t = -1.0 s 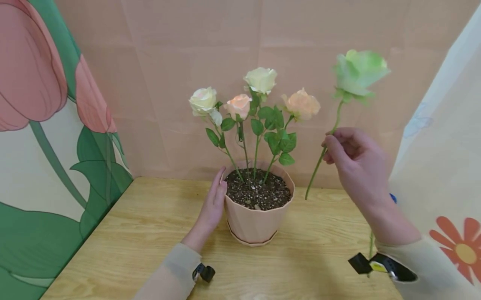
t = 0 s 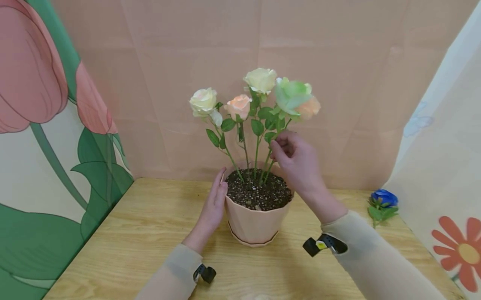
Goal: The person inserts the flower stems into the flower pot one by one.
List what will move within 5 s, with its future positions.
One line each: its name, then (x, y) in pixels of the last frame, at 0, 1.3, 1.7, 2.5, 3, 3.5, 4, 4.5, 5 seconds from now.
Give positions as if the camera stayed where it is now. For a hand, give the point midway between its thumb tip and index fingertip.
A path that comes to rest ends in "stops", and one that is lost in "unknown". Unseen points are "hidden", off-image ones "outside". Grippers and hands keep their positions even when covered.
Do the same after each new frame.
light green rose: (287, 109) (272, 117) (268, 120) (266, 121) (266, 123) (269, 121) (269, 120) (265, 119) (265, 119)
right hand: (281, 144) (272, 149) (269, 152) (268, 152) (268, 155) (269, 154) (270, 157) (278, 158) (293, 170)

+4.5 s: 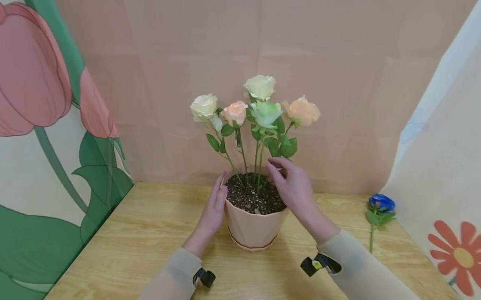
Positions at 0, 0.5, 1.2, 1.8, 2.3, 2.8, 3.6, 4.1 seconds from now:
right hand: (276, 162) (292, 174) (324, 195) (350, 205) (371, 212) (388, 220) (387, 228) (383, 229)

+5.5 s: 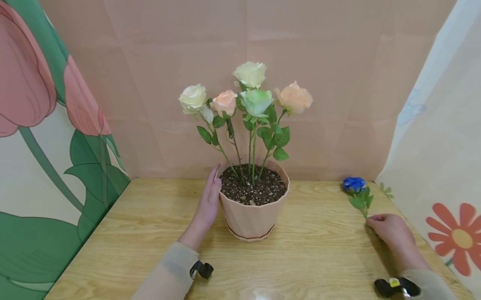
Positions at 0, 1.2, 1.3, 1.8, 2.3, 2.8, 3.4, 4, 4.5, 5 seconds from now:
blue rose: (359, 199) (356, 199) (356, 199) (358, 193) (358, 168) (361, 135) (385, 103) (332, 86) (282, 101) (261, 110)

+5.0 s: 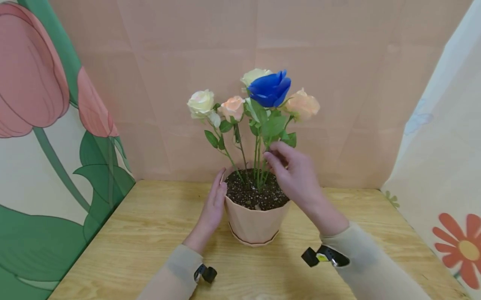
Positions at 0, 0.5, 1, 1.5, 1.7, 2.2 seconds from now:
blue rose: (269, 115) (266, 124) (270, 126) (266, 128) (267, 129) (263, 132)
right hand: (274, 156) (271, 162) stops

